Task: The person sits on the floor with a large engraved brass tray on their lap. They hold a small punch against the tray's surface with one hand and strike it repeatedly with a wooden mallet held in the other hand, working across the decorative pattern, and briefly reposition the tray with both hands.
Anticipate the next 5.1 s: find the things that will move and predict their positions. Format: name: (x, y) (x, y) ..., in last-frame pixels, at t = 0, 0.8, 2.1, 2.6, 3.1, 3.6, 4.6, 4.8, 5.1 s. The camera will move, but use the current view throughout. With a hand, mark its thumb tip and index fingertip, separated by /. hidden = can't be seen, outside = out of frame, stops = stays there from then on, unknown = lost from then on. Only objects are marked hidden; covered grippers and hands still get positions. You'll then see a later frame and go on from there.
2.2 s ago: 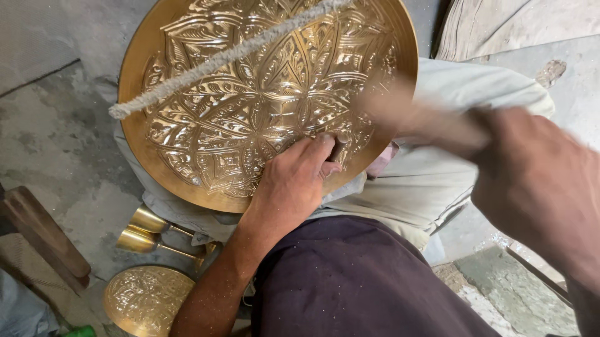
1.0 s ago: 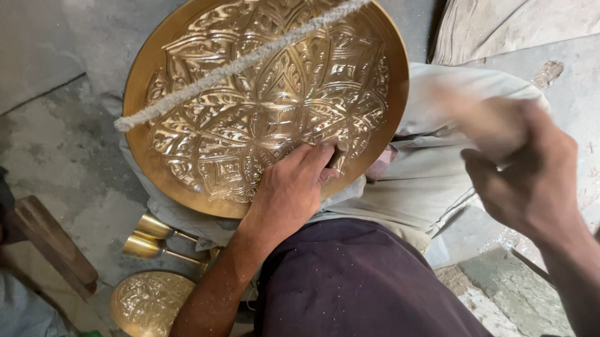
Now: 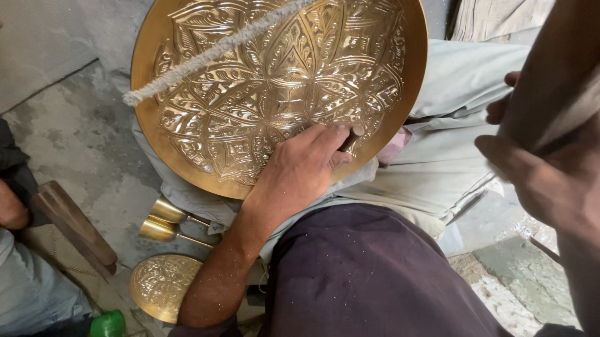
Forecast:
wooden mallet stick: (553, 80) (460, 133) (385, 73) (349, 95) (356, 90) (360, 93) (369, 114) (375, 112) (394, 112)
small metal punch: (351, 139) (354, 139) (289, 152) (291, 151) (293, 150) (295, 149) (297, 152) (298, 151) (281, 159)
left hand: (351, 156)/(348, 132) (349, 155)/(350, 131) (312, 155)/(295, 157) (311, 156)/(294, 156) (312, 156)/(294, 151) (312, 156)/(295, 152) (312, 158)/(297, 153) (313, 159)/(298, 147) (300, 164)/(284, 161)
right hand: (476, 135)/(500, 93) (496, 147)/(497, 120) (433, 103)/(395, 67) (406, 83)/(351, 48) (414, 83)/(370, 42) (412, 82)/(382, 47) (427, 113)/(394, 82) (441, 122)/(407, 92) (450, 111)/(417, 75)

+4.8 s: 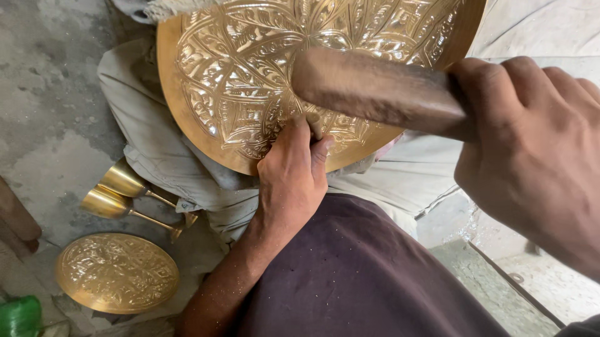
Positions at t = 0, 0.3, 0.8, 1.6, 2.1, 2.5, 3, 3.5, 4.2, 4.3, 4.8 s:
wooden mallet stick: (412, 97) (441, 99) (419, 73) (445, 164) (461, 148) (491, 116) (455, 98) (431, 30) (435, 58) (433, 89) (433, 72)
small metal punch: (316, 127) (302, 132) (314, 126) (371, 130) (360, 131) (367, 125) (310, 130) stops
left hand: (332, 138)/(316, 123) (322, 140)/(305, 135) (328, 139)/(312, 123) (351, 141)/(363, 130) (351, 137)/(359, 116) (342, 135)/(358, 116) (325, 140)/(308, 132) stops
right hand: (481, 117)/(452, 81) (500, 105)/(482, 62) (481, 98)/(476, 37) (450, 188)/(459, 160) (467, 156)/(476, 128) (475, 158)/(486, 131) (510, 111)/(506, 74) (468, 72)/(461, 15) (478, 72)/(455, 44) (474, 79)/(458, 50) (494, 95)/(488, 41)

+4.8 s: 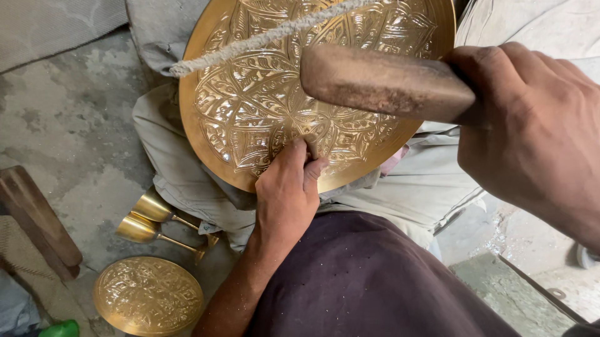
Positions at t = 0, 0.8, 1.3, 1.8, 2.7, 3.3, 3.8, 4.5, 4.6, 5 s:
wooden mallet stick: (417, 90) (428, 114) (435, 129) (463, 131) (470, 139) (484, 184) (483, 193) (511, 135) (507, 122) (452, 122)
small metal punch: (313, 147) (315, 148) (320, 154) (338, 146) (338, 145) (218, 235) (265, 222) (351, 141) stops
left hand: (325, 160)/(310, 151) (325, 157)/(308, 149) (330, 158)/(320, 144) (340, 157)/(336, 137) (341, 161)/(335, 142) (244, 240)/(232, 227) (289, 230)/(273, 215) (358, 159)/(351, 133) (357, 157)/(348, 135) (357, 159)/(348, 143)
right hand: (476, 106)/(462, 60) (454, 106)/(444, 86) (476, 124)/(460, 92) (484, 136)/(476, 107) (473, 146)/(465, 125) (456, 192)/(484, 179) (461, 199)/(477, 183) (474, 177)/(508, 149) (482, 162)/(534, 115) (498, 125)/(478, 96)

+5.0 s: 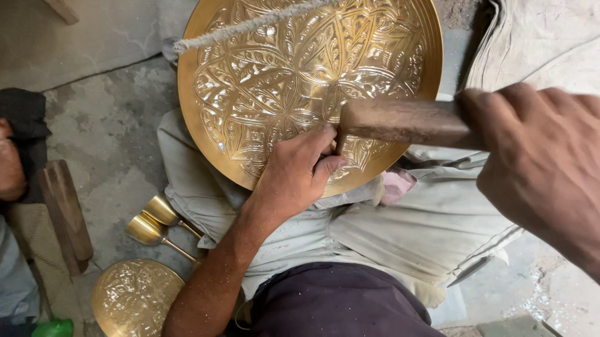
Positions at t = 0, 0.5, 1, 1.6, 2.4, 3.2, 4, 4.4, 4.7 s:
wooden mallet stick: (445, 124) (471, 93) (443, 132) (449, 137) (491, 104) (441, 117) (469, 100) (453, 135) (524, 172)
small metal punch: (339, 141) (341, 138) (342, 143) (344, 139) (330, 141) (334, 141) (335, 142) (337, 145) (322, 124)
left hand: (344, 160)/(334, 141) (346, 159)/(338, 140) (345, 158)/(340, 136) (347, 159)/(341, 138) (338, 160)/(332, 133) (335, 160)/(330, 134) (331, 162)/(335, 135) (332, 165)/(335, 137) (338, 151)/(329, 125)
right hand: (495, 127)/(472, 97) (495, 127)/(492, 82) (500, 141)/(484, 113) (496, 144)/(481, 117) (484, 134)/(512, 87) (484, 130)/(468, 98) (463, 140)/(468, 106) (475, 161)/(469, 127) (470, 206)/(501, 187)

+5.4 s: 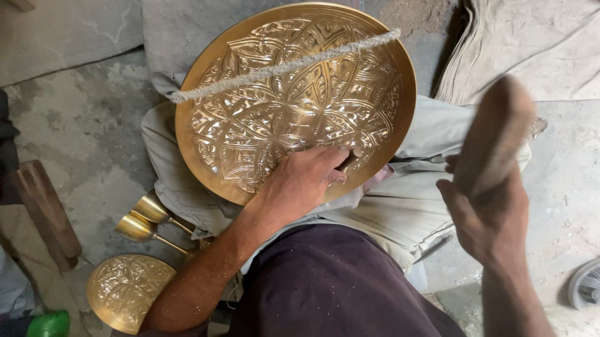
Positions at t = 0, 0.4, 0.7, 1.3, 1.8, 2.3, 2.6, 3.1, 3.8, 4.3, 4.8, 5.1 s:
wooden mallet stick: (487, 150) (443, 157) (427, 137) (442, 119) (479, 116) (441, 127) (497, 117) (446, 136) (477, 171) (448, 160) (371, 152) (347, 161)
small metal punch: (349, 159) (337, 163) (327, 160) (328, 161) (329, 162) (326, 162) (329, 162) (331, 163) (348, 166) (349, 166) (302, 172) (294, 189)
left hand: (343, 175)/(348, 151) (341, 174)/(337, 155) (334, 173)/(325, 157) (334, 175)/(326, 158) (334, 175)/(324, 158) (333, 175)/(324, 158) (333, 177)/(325, 160) (334, 176)/(327, 159) (332, 181)/(343, 157) (333, 179)/(339, 161) (317, 180)/(303, 170) (312, 182)/(294, 178)
right hand: (449, 181)/(475, 152) (448, 151)/(445, 134) (454, 146)/(452, 119) (447, 151)/(451, 123) (448, 149)/(473, 111) (451, 151)/(442, 121) (452, 156)/(458, 135) (447, 159)/(453, 139) (434, 190)/(454, 162) (441, 182)/(457, 158) (413, 148)/(404, 122) (387, 163)/(360, 121)

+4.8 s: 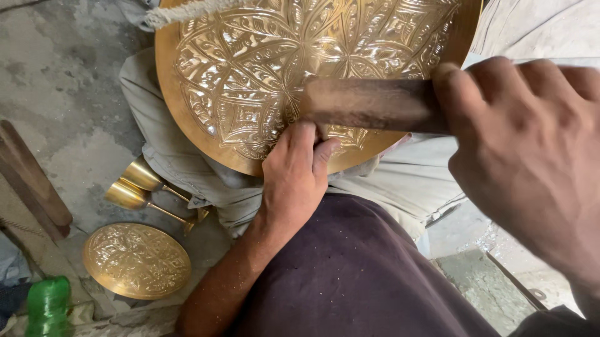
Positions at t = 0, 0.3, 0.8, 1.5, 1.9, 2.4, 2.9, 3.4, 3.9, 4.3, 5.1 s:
wooden mallet stick: (412, 106) (392, 115) (464, 101) (533, 140) (471, 111) (535, 96) (494, 105) (450, 117) (450, 120) (530, 81) (520, 135)
small metal punch: (320, 132) (309, 152) (348, 125) (363, 124) (356, 126) (354, 123) (349, 124) (346, 127) (349, 124) (347, 123) (364, 131)
left hand: (337, 141)/(320, 129) (331, 144)/(310, 140) (350, 140)/(342, 123) (350, 142)/(360, 116) (349, 145)/(350, 118) (350, 145)/(347, 118) (348, 146)/(344, 120) (346, 148)/(340, 124) (346, 145)/(342, 119) (343, 146)/(338, 120) (340, 146)/(357, 122)
right hand: (473, 99)/(464, 64) (447, 117)/(420, 55) (505, 116)/(498, 83) (484, 155)/(525, 124) (492, 137)/(503, 104) (477, 136)/(504, 106) (488, 133)/(494, 99) (482, 130)/(489, 100) (488, 134)/(494, 105) (475, 127)/(467, 119) (466, 163)/(499, 148)

